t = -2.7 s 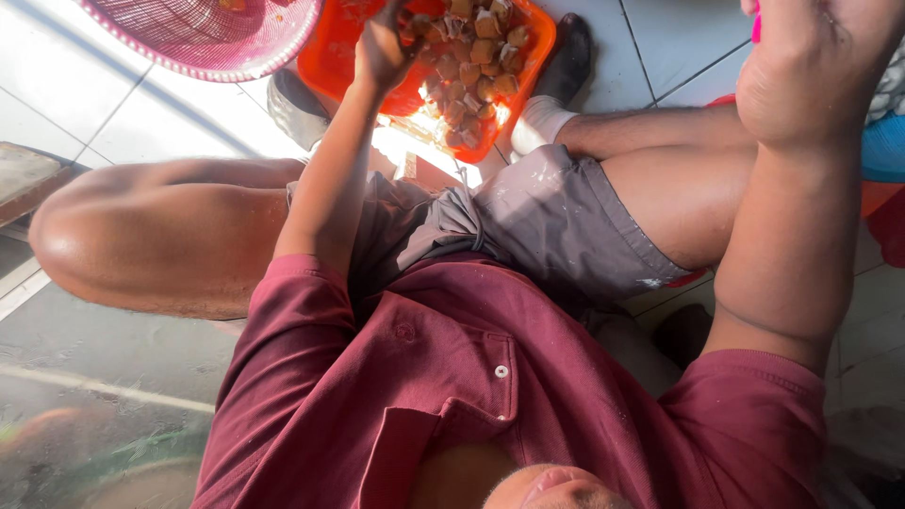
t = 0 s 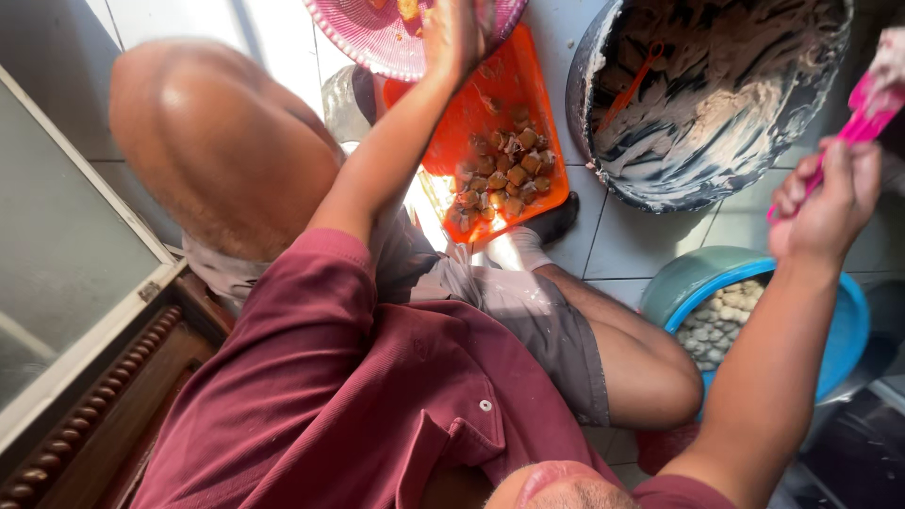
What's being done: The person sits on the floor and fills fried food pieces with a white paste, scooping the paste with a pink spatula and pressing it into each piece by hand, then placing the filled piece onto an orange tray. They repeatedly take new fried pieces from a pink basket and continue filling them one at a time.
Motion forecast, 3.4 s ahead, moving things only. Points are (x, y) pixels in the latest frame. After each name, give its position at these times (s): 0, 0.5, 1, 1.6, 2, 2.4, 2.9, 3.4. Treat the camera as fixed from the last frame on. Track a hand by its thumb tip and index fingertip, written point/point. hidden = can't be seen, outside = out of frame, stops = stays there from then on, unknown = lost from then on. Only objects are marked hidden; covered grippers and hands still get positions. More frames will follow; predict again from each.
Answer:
pink spatula: (863, 124) (848, 206) (903, 215) (845, 233) (812, 221) (803, 235) (791, 235) (813, 212)
fried food piece: hidden hidden hidden (736, 228) (704, 225) (716, 199) (713, 226) (725, 229)
right hand: (838, 146)/(830, 154) (817, 242)/(800, 246) (859, 247)/(837, 237) (740, 253)/(759, 229) (725, 248)/(736, 230) (721, 239)/(728, 232) (716, 255)/(719, 239) (751, 244)/(726, 235)

